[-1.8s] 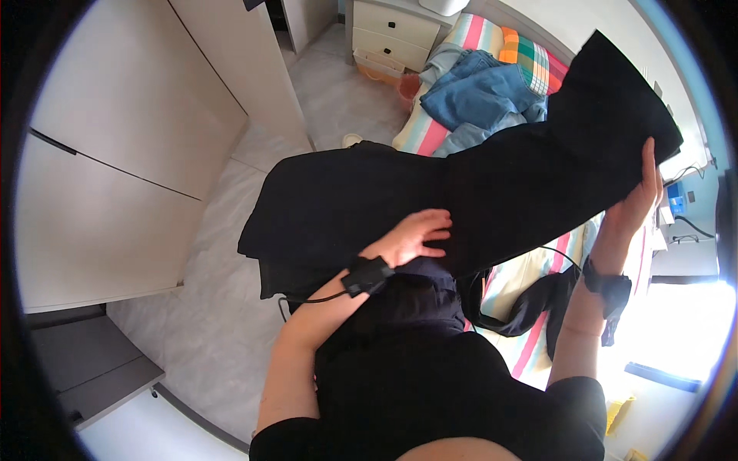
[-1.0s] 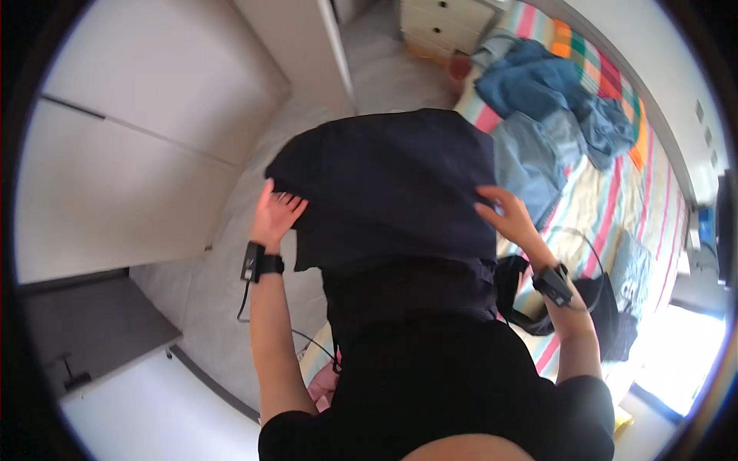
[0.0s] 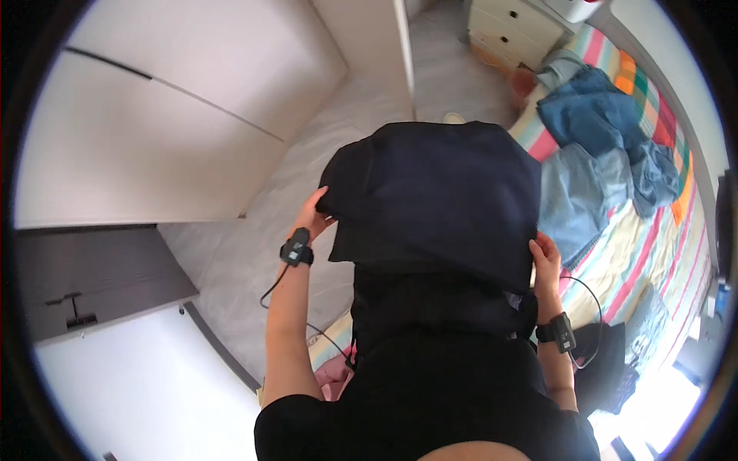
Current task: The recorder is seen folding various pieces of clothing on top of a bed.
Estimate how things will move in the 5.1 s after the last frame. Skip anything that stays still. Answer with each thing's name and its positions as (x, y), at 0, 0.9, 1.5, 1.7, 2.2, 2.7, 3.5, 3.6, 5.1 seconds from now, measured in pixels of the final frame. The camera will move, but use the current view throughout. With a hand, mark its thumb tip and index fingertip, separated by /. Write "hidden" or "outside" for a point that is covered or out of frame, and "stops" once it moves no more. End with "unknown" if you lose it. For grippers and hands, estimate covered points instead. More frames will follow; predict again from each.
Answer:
dark navy trousers: (432, 202) (434, 198) (439, 196) (443, 196) (451, 196) (443, 199) (440, 194) stops
left hand: (324, 187)/(331, 188) (334, 208)/(339, 206) (327, 204)/(342, 207) (320, 204)/(332, 206) (321, 199)/(333, 200) (334, 206)/(344, 209) (335, 197)/(328, 191) (338, 194)/(329, 183) (395, 158)/(395, 155)
right hand: (531, 242)/(532, 232) (549, 220)/(544, 224) (539, 240)/(546, 229) (528, 279)/(543, 243) (539, 268)/(545, 252) (556, 271)/(563, 237) (536, 275)/(543, 241) (539, 269)/(545, 239) (490, 238)/(491, 218)

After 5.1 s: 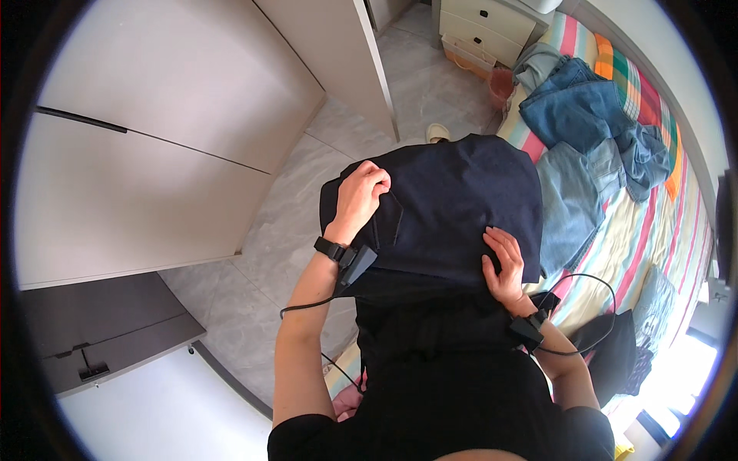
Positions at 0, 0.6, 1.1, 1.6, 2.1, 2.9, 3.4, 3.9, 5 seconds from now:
dark navy trousers: (436, 216) (443, 215) (438, 215) (441, 213) (444, 213) (451, 218) (446, 217) (453, 211) (454, 210)
left hand: (385, 187)/(385, 184) (342, 175)/(344, 175) (401, 248)/(385, 201) (402, 259)/(376, 200) (403, 257)/(378, 201) (422, 185)/(411, 167) (412, 155)/(398, 166) (407, 144)/(405, 156) (404, 140)/(406, 156)
right hand: (489, 257)/(489, 236) (490, 257)/(490, 236) (471, 255)/(473, 227) (510, 119)/(529, 104) (519, 124)/(530, 115) (470, 272)/(464, 259) (471, 271)/(466, 260) (472, 273)/(466, 261) (470, 277)/(468, 261)

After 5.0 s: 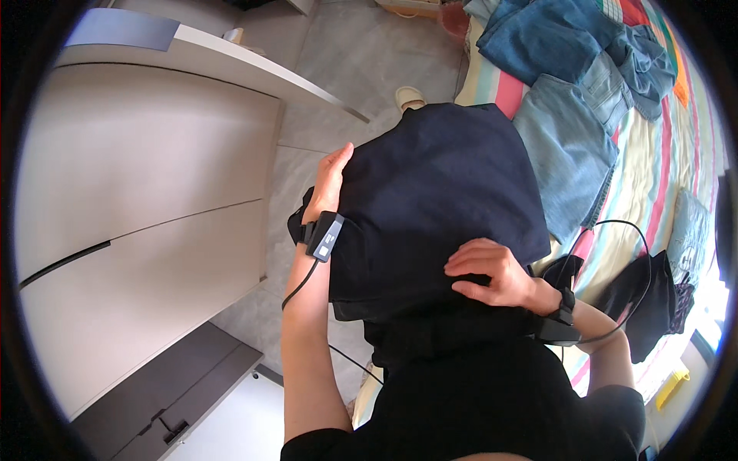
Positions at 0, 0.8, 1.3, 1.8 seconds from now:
left hand: (353, 142)/(363, 156) (356, 150)/(351, 169) (352, 155)/(347, 173) (345, 155)/(350, 167)
right hand: (461, 282)/(455, 266) (396, 273)/(391, 227) stops

